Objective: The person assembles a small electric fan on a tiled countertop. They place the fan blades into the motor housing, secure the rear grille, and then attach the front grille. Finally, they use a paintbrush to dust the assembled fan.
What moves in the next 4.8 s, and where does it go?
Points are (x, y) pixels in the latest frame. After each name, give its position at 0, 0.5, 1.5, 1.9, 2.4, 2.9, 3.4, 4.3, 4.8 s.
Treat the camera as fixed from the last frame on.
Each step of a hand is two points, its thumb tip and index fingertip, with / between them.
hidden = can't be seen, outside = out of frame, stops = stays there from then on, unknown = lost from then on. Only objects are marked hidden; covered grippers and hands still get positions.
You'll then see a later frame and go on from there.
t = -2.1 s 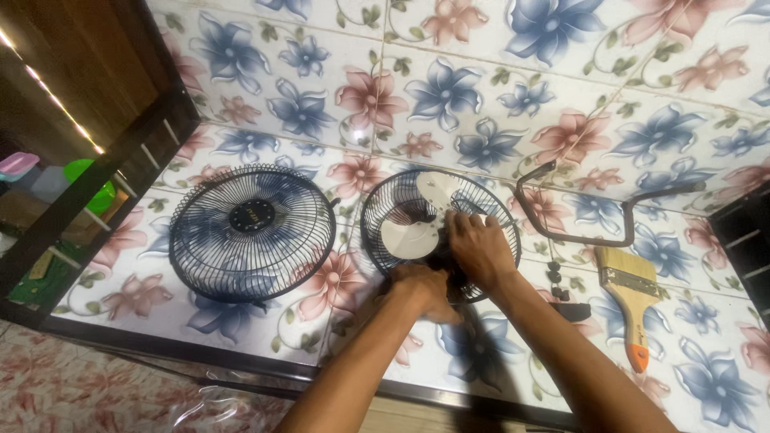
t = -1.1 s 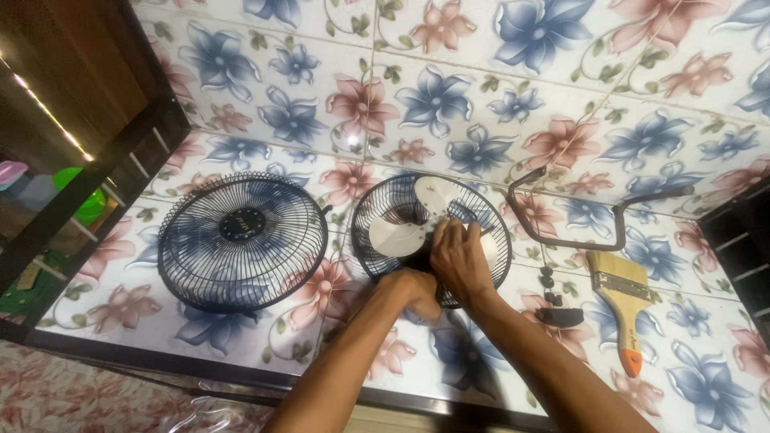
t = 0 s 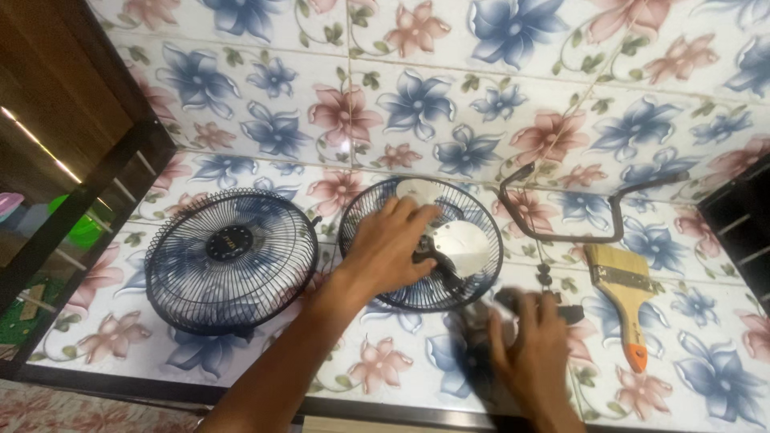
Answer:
white three-blade fan propeller: (426, 238) (428, 233) (426, 227) (424, 227) (421, 225) (418, 243) (419, 247) (413, 250) (412, 252)
black rear fan grille with motor: (420, 244) (422, 240) (420, 239) (419, 238) (416, 242) (416, 260) (414, 266) stops
black-handled screwdriver: (515, 301) (485, 332) (482, 334) (481, 335) (470, 329) (449, 345) (511, 331) (466, 301) (463, 303)
left hand: (427, 268)/(431, 215) (431, 257)/(438, 216) (441, 257)/(433, 214) (446, 259)/(439, 211) (447, 246)/(420, 212) (428, 282)/(411, 228) (418, 285)/(421, 224) (415, 256)/(414, 230) (414, 262)/(416, 232)
right hand: (491, 312)/(508, 290) (473, 340)/(480, 324) (471, 343)/(476, 325) (472, 341)/(477, 326) (460, 336)/(470, 282) (446, 354)/(444, 321) (492, 330)/(489, 314) (464, 309)/(473, 303) (463, 305)/(470, 310)

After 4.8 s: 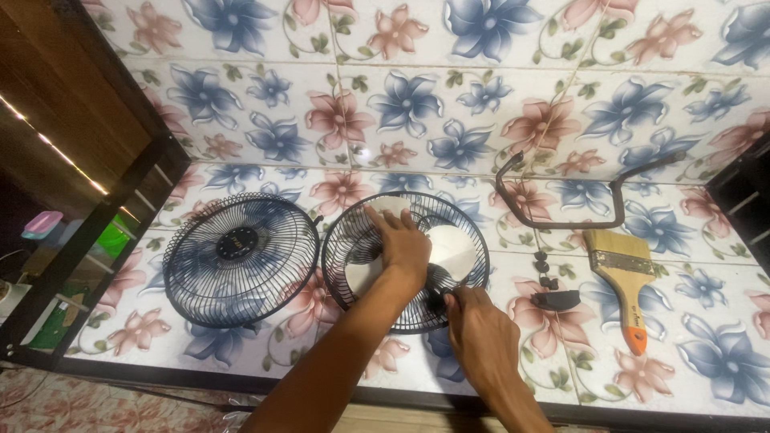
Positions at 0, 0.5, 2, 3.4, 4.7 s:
left hand: (408, 257)/(410, 229) (408, 271)/(408, 232) (412, 281)/(404, 247) (411, 270)/(407, 244) (407, 280)/(403, 240)
right hand: (449, 296)/(457, 301) (444, 298)/(456, 306) (441, 295)/(452, 303) (437, 288)/(445, 297) (434, 288)/(445, 296)

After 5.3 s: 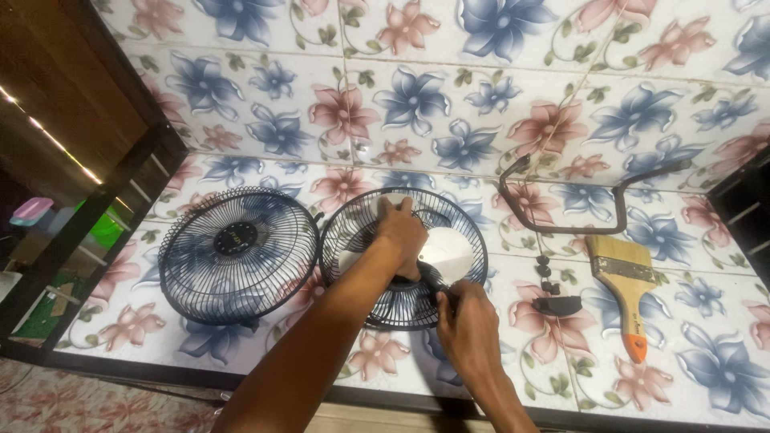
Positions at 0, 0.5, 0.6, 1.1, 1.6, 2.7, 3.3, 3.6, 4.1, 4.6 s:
white three-blade fan propeller: (407, 245) (409, 245) (407, 246) (409, 242) (407, 242) (405, 243) (399, 241) (398, 243) (390, 239) (390, 239)
black-handled screwdriver: (446, 293) (447, 292) (445, 292) (443, 288) (443, 284) (467, 278) (474, 261) (473, 260) (499, 284) (457, 329)
left hand: (412, 280)/(401, 246) (413, 280)/(403, 244) (412, 279)/(406, 243) (413, 278)/(404, 246) (414, 275)/(406, 240) (407, 275)/(407, 238) (399, 272)/(397, 241) (396, 272)/(404, 239) (404, 265)/(400, 248) (424, 347)/(383, 286)
right hand: (443, 295)/(453, 297) (443, 295)/(452, 298) (442, 295)/(451, 298) (443, 290)/(452, 297) (441, 279)/(451, 292) (447, 282)/(459, 272) (462, 274)/(456, 259) (462, 273)/(455, 257) (493, 287)/(499, 282) (452, 329)/(457, 314)

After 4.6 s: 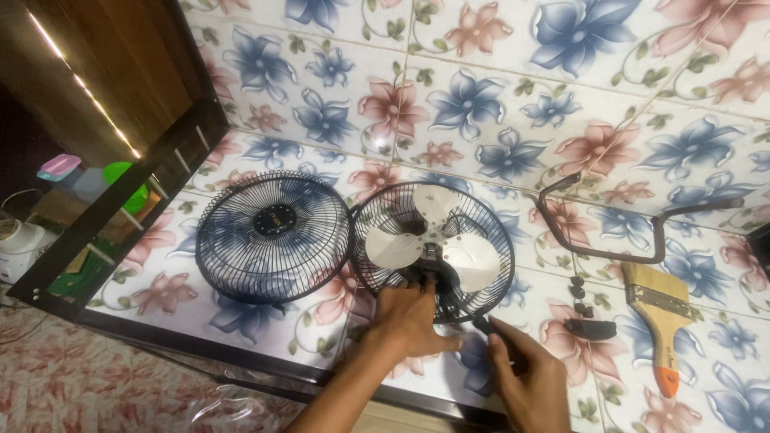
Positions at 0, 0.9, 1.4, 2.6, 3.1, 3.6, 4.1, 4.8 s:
black-handled screwdriver: (496, 337) (460, 301) (460, 299) (459, 295) (461, 300) (460, 295) (456, 290) (450, 286)
left hand: (458, 350)/(418, 283) (448, 349)/(430, 271) (446, 342)/(430, 269) (439, 315)/(436, 311) (444, 310)/(435, 307) (436, 305)/(432, 311) (428, 322)/(424, 322) (425, 313)/(441, 282)
right hand: (492, 337)/(496, 322) (461, 305)/(468, 307) (461, 307)/(468, 300) (457, 300)/(461, 309) (460, 300)/(462, 316) (460, 297)/(462, 311) (461, 289)/(457, 302) (450, 285)/(458, 297)

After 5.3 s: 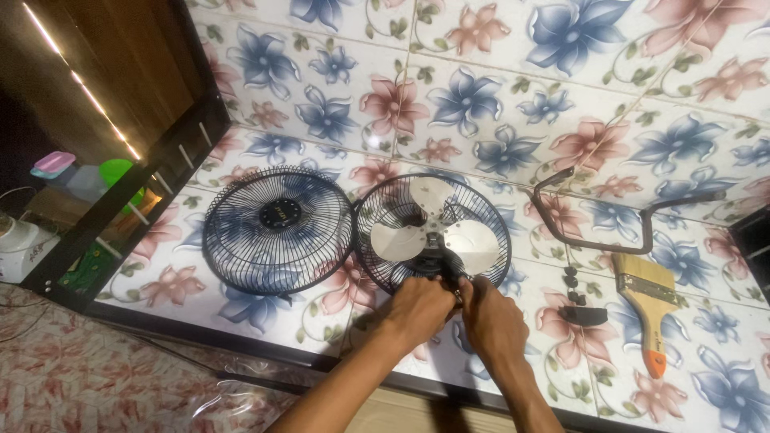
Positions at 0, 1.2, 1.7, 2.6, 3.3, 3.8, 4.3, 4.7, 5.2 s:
black-handled screwdriver: (461, 281) (480, 288) (485, 288) (484, 288) (486, 279) (494, 282) (490, 280) (491, 274) (496, 268)
left hand: (438, 307)/(435, 311) (465, 314)/(413, 242) (466, 308)/(437, 259) (433, 282)/(428, 263) (428, 242)/(439, 222) (433, 263)/(431, 217) (428, 232)/(427, 218) stops
right hand: (466, 281)/(472, 298) (469, 286)/(472, 289) (477, 280)/(480, 284) (479, 291)/(482, 289) (477, 278)/(478, 282) (483, 278)/(477, 279) (476, 275)/(477, 275) (477, 272)/(483, 276) (488, 268)/(490, 266)

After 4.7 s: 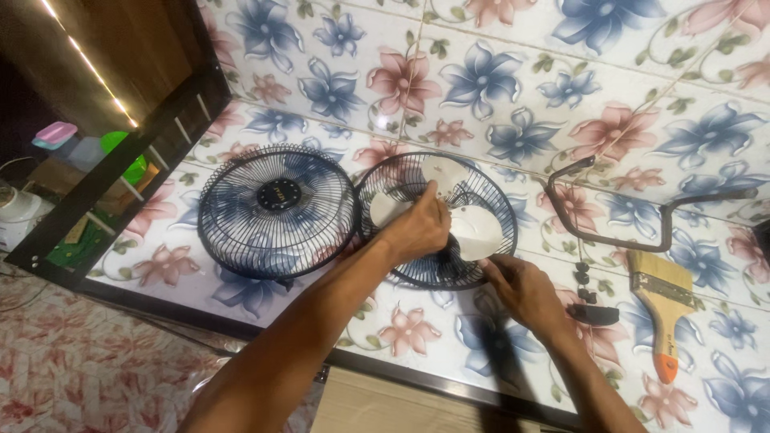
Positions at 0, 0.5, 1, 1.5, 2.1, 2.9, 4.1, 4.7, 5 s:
black-handled screwdriver: (498, 266) (504, 260) (503, 257) (534, 265) (511, 233) (496, 246) (501, 242) (488, 248) (504, 243)
left hand: (435, 223)/(438, 203) (436, 222)/(434, 202) (439, 223)/(436, 203) (439, 219)/(438, 198) (438, 222)/(433, 201) (431, 237)/(454, 183) stops
right hand: (484, 264)/(490, 268) (495, 259)/(497, 258) (488, 259)/(494, 256) (517, 264)/(525, 268) (511, 238)/(523, 240) (484, 256)/(487, 245) (496, 240)/(515, 234) (509, 237)/(511, 253) (523, 226)/(521, 240)

